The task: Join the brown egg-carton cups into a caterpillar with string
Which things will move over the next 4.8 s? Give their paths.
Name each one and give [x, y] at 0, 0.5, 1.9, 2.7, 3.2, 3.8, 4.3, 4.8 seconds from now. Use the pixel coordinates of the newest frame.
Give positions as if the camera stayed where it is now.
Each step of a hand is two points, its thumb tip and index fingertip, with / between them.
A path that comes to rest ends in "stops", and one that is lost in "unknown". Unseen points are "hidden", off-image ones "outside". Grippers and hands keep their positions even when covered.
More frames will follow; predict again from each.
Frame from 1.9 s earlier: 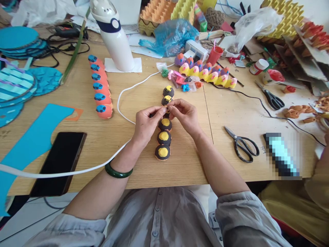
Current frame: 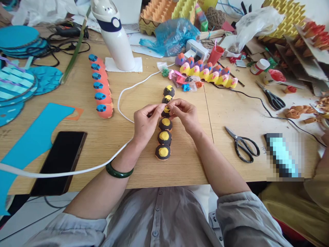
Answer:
small piece of dark clay: [168, 105] [167, 105] [163, 109] hidden hidden [150, 109] [158, 112] [166, 108]
left hand: [164, 106]/[167, 109] [165, 108]/[166, 109] [161, 110]/[163, 111] [164, 108]/[164, 107] [166, 111]/[166, 106] [142, 88]/[159, 95] [141, 85]/[169, 92] [167, 105]/[167, 107]
right hand: [168, 105]/[169, 108] [170, 101]/[170, 104] [172, 100]/[172, 107] [173, 103]/[172, 106] [172, 102]/[172, 106] [176, 100]/[174, 101] [158, 113]/[159, 111] [166, 109]/[164, 109]

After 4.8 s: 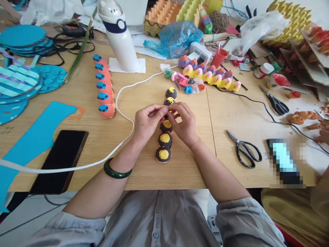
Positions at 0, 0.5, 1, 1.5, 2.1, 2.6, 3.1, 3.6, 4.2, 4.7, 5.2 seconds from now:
small piece of dark clay: [168, 110] [165, 108] [166, 109] [166, 109] [167, 110] [167, 110] [167, 107] [180, 107] [179, 108] hidden hidden
left hand: [169, 108]/[169, 109] [167, 103]/[165, 114] [167, 104]/[164, 114] [168, 104]/[164, 115] [169, 106]/[165, 116] [170, 106]/[165, 116] [164, 105]/[163, 108] [158, 103]/[156, 103] [159, 125]/[160, 123] [158, 116]/[158, 111] [182, 122]/[183, 125]
right hand: [168, 111]/[165, 111] [168, 111]/[166, 112] [169, 110]/[168, 112] [169, 111]/[167, 113] [167, 112]/[166, 111] [167, 112]/[165, 111] [170, 107]/[169, 108] [181, 101]/[179, 106] [180, 101]/[179, 106] [192, 96]/[185, 103] [205, 94]/[194, 101]

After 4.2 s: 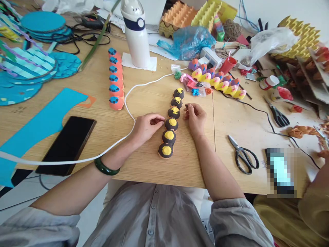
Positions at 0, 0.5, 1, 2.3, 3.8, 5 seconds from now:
left hand: [164, 122]/[165, 121] [165, 114]/[165, 109] [186, 122]/[187, 125] [154, 91]/[156, 91] [156, 100]/[159, 99] [162, 100]/[163, 101]
right hand: [188, 101]/[185, 106] [200, 98]/[191, 104] [213, 97]/[201, 104] [201, 99]/[198, 102] [195, 99]/[192, 104] [195, 99]/[193, 105]

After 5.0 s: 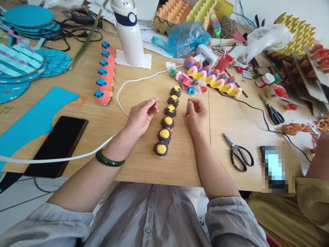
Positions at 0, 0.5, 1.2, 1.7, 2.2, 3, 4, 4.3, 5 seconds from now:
left hand: [156, 98]/[156, 100] [160, 106]/[160, 108] [160, 107]/[160, 111] [159, 106]/[161, 105] [168, 112]/[169, 106] [165, 109]/[166, 108] stops
right hand: [189, 98]/[188, 104] [185, 99]/[183, 107] [186, 104]/[185, 104] [183, 100]/[182, 107] [172, 101]/[171, 112] [165, 107]/[166, 113] stops

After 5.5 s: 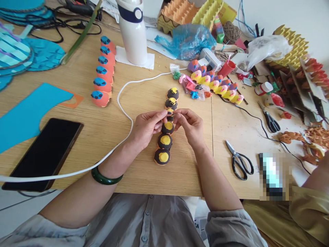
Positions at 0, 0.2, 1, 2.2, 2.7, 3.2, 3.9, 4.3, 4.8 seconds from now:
left hand: [170, 111]/[166, 121] [170, 112]/[167, 121] [171, 114]/[172, 119] [169, 112]/[170, 119] [174, 120]/[175, 114] [171, 117]/[173, 115] [170, 115]/[173, 118] [171, 115]/[173, 118] [169, 111]/[172, 117]
right hand: [175, 113]/[173, 114] [173, 114]/[172, 114] [171, 118]/[169, 115] [184, 107]/[181, 119] [180, 108]/[175, 123] [176, 110]/[170, 126] [171, 115]/[171, 125] [171, 116]/[171, 126] [179, 114]/[174, 125]

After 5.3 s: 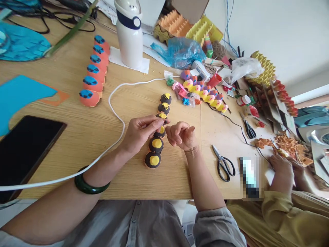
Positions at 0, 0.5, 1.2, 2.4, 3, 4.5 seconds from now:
left hand: [164, 120]/[168, 125] [166, 122]/[168, 129] [166, 122]/[170, 128] [167, 123]/[170, 129] [168, 124]/[171, 129] [151, 111]/[155, 111]
right hand: [192, 125]/[176, 135] [199, 129]/[181, 140] [207, 133]/[185, 147] [221, 148]/[189, 156] [218, 142]/[191, 154] [170, 116]/[170, 126]

